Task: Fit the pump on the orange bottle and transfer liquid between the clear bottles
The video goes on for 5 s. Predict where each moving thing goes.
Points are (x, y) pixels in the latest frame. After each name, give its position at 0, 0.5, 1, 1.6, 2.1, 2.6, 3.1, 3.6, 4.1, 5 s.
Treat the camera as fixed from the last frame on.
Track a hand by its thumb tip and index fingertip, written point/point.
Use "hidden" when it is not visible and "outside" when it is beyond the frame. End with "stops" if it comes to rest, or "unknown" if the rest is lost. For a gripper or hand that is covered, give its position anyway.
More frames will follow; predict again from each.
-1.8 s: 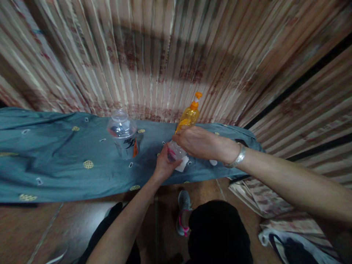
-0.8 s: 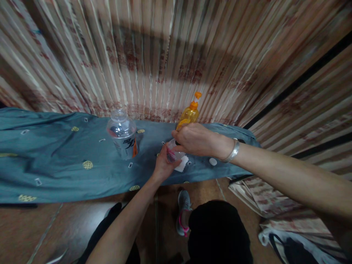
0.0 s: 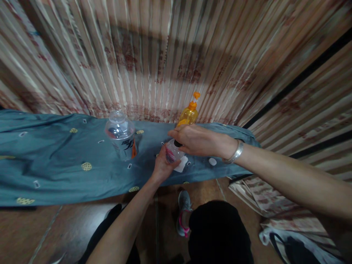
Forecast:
small clear bottle with pink label: (173, 153) (173, 153) (173, 152) (173, 152) (171, 149) (161, 146) (167, 148) (168, 148) (172, 149) (174, 149)
black pump cap: (178, 142) (177, 142) (177, 142) (174, 139) (173, 136) (160, 132) (170, 134) (170, 135) (176, 135) (178, 135)
white tissue: (181, 164) (181, 164) (181, 164) (181, 164) (181, 164) (176, 155) (181, 143) (184, 140) (186, 141) (185, 144)
left hand: (180, 160)/(171, 145) (180, 161)/(170, 145) (180, 160)/(171, 145) (180, 160)/(171, 145) (178, 158)/(168, 143) (168, 154)/(158, 142) (174, 156)/(164, 143) (177, 154)/(164, 139) (172, 155)/(166, 143) (172, 160)/(169, 146)
right hand: (177, 145)/(174, 140) (175, 141)/(179, 141) (175, 145)/(176, 140) (177, 140)/(176, 142) (184, 136)/(182, 130) (176, 165)/(173, 166) (184, 137)/(180, 141) (180, 147)/(176, 142) (182, 147)/(178, 142) (184, 146)/(183, 140)

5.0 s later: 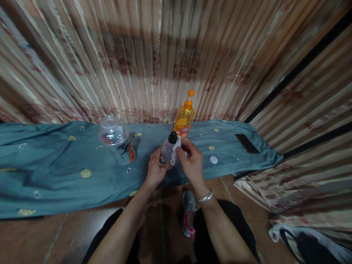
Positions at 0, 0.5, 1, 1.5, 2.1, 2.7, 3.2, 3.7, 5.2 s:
small clear bottle with pink label: (169, 152) (172, 155) (174, 157) (172, 155) (173, 155) (169, 157) (162, 158) (158, 150) (183, 135)
black pump cap: (173, 137) (174, 139) (177, 143) (172, 140) (174, 141) (170, 143) (154, 143) (146, 135) (188, 121)
white tissue: (177, 147) (181, 148) hidden hidden (182, 157) (179, 152) (172, 168) (174, 167) (182, 168)
left hand: (169, 162)/(165, 149) (165, 161)/(161, 151) (180, 167)/(168, 149) (176, 165)/(169, 149) (172, 164)/(170, 150) (173, 171)/(162, 151) (172, 165)/(160, 151) (171, 155)/(157, 146) (186, 147)/(177, 134)
right hand: (178, 148)/(177, 142) (180, 141)/(176, 142) (176, 150)/(174, 157) (178, 148)/(175, 152) (181, 147)/(177, 152) (180, 149)/(173, 146) (169, 157)/(164, 157) (174, 160)/(173, 163) (175, 145)/(183, 139)

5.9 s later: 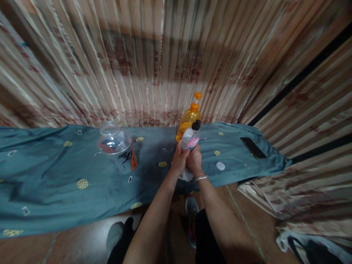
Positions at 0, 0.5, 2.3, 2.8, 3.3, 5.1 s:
small clear bottle with pink label: (189, 141) (190, 143) (152, 163) stops
black pump cap: (196, 125) (197, 126) hidden hidden hidden (189, 127)
large clear plastic bottle: (118, 149) (118, 149) (113, 155) (117, 155) (120, 156) (121, 155)
white bottle cap: (221, 166) (221, 166) (101, 134) (100, 133) (110, 134) (120, 134)
left hand: (189, 147)/(182, 139) (181, 157)/(174, 147) (105, 167)/(83, 145) unknown
right hand: (183, 150)/(190, 145) (184, 154)/(200, 144) (73, 140)/(65, 144) (51, 152)/(66, 137) (69, 155)/(81, 136) (134, 156)/(139, 140)

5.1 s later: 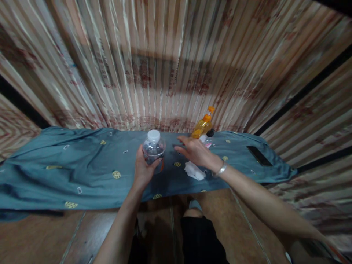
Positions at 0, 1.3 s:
white tissue: (194, 171) (172, 145)
white bottle cap: (153, 136) (161, 134)
left hand: (160, 158)/(146, 143) (167, 156)/(156, 144)
right hand: (175, 149)/(176, 139) (172, 139)/(166, 132)

